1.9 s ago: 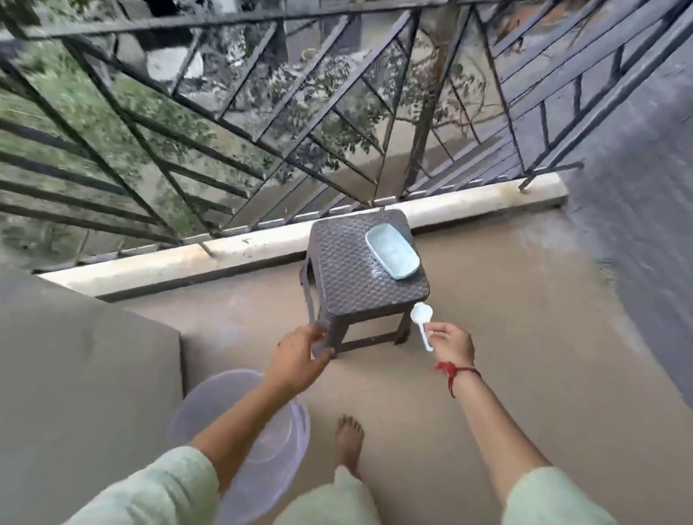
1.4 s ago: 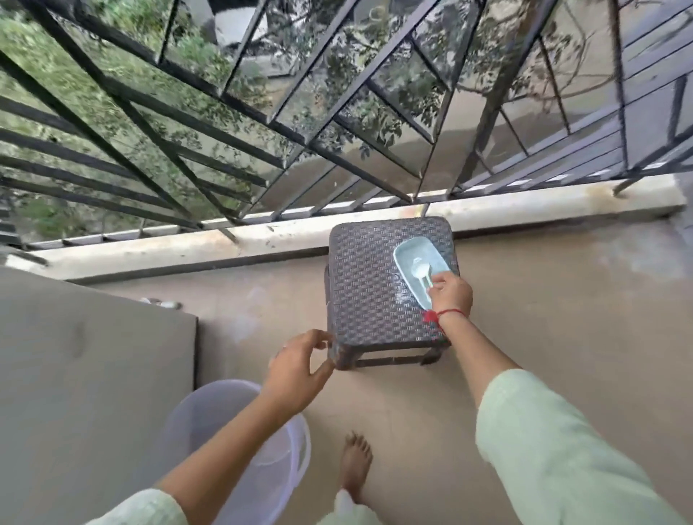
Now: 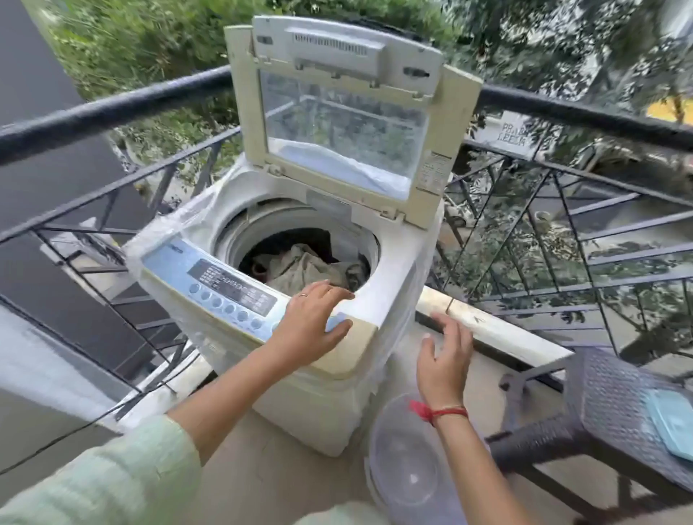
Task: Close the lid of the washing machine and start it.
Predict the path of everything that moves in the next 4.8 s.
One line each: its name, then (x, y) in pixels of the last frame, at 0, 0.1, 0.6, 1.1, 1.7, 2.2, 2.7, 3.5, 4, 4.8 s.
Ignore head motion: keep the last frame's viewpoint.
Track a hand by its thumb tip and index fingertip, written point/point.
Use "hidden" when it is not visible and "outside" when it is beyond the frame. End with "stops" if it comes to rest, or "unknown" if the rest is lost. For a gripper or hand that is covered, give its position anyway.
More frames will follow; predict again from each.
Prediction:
washing machine lid with window: (344, 124) (344, 124) (344, 124) (344, 124) (344, 124) (334, 123) (305, 124) (273, 206) (273, 220) (259, 215)
left hand: (346, 316)/(344, 296) (314, 294)/(314, 276) (263, 168)/(267, 151) (267, 90)/(267, 56) (280, 32)/outside (285, 42)/(286, 3) (228, 83)/(229, 32) (188, 253)/(207, 220) (194, 276)/(213, 245) (166, 295)/(206, 239)
right hand: (427, 336)/(427, 314) (405, 311)/(405, 291) (350, 203)/(349, 186) (326, 132)/(333, 108) (303, 29)/outside (302, 38)/(339, 13) (258, 47)/(291, 69) (184, 228)/(230, 237) (186, 252)/(237, 264) (233, 293)/(314, 288)

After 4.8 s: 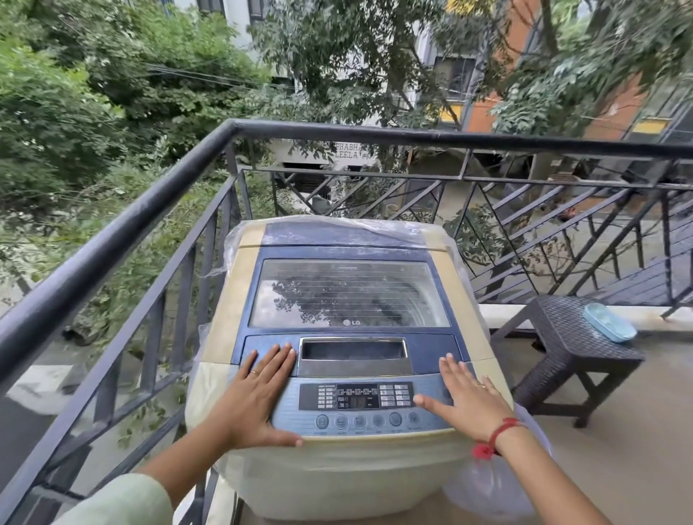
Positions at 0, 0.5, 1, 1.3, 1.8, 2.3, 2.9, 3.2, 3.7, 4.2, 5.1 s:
right hand: (419, 397)/(441, 353) (448, 408)/(467, 371) (464, 441)/(459, 394) (458, 439)/(453, 385) (454, 434)/(449, 385) (449, 426)/(444, 381) (389, 458)/(401, 400) (332, 505)/(331, 422) (333, 504)/(333, 431) (328, 470)/(324, 402) (374, 473)/(379, 411)

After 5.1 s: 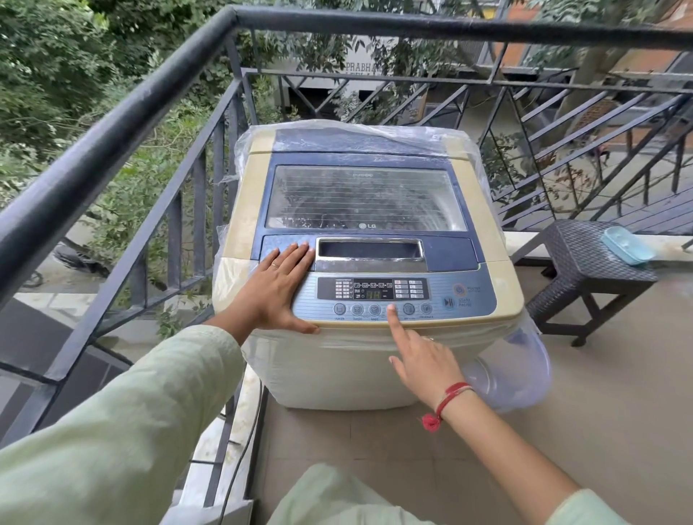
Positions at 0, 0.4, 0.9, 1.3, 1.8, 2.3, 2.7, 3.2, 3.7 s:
left hand: (321, 329)/(310, 249) (319, 331)/(307, 252) (320, 330)/(310, 250) (321, 330)/(310, 252) (321, 330)/(309, 251) (321, 331)/(310, 252) (322, 331)/(311, 251) (321, 332)/(311, 251) (328, 293)/(313, 255)
right hand: (387, 350)/(394, 297) (389, 337)/(387, 295) (402, 358)/(411, 300) (401, 360)/(413, 300) (438, 348)/(459, 294) (428, 335)/(451, 289) (434, 352)/(449, 311) (415, 352)/(422, 322) (403, 306)/(401, 291)

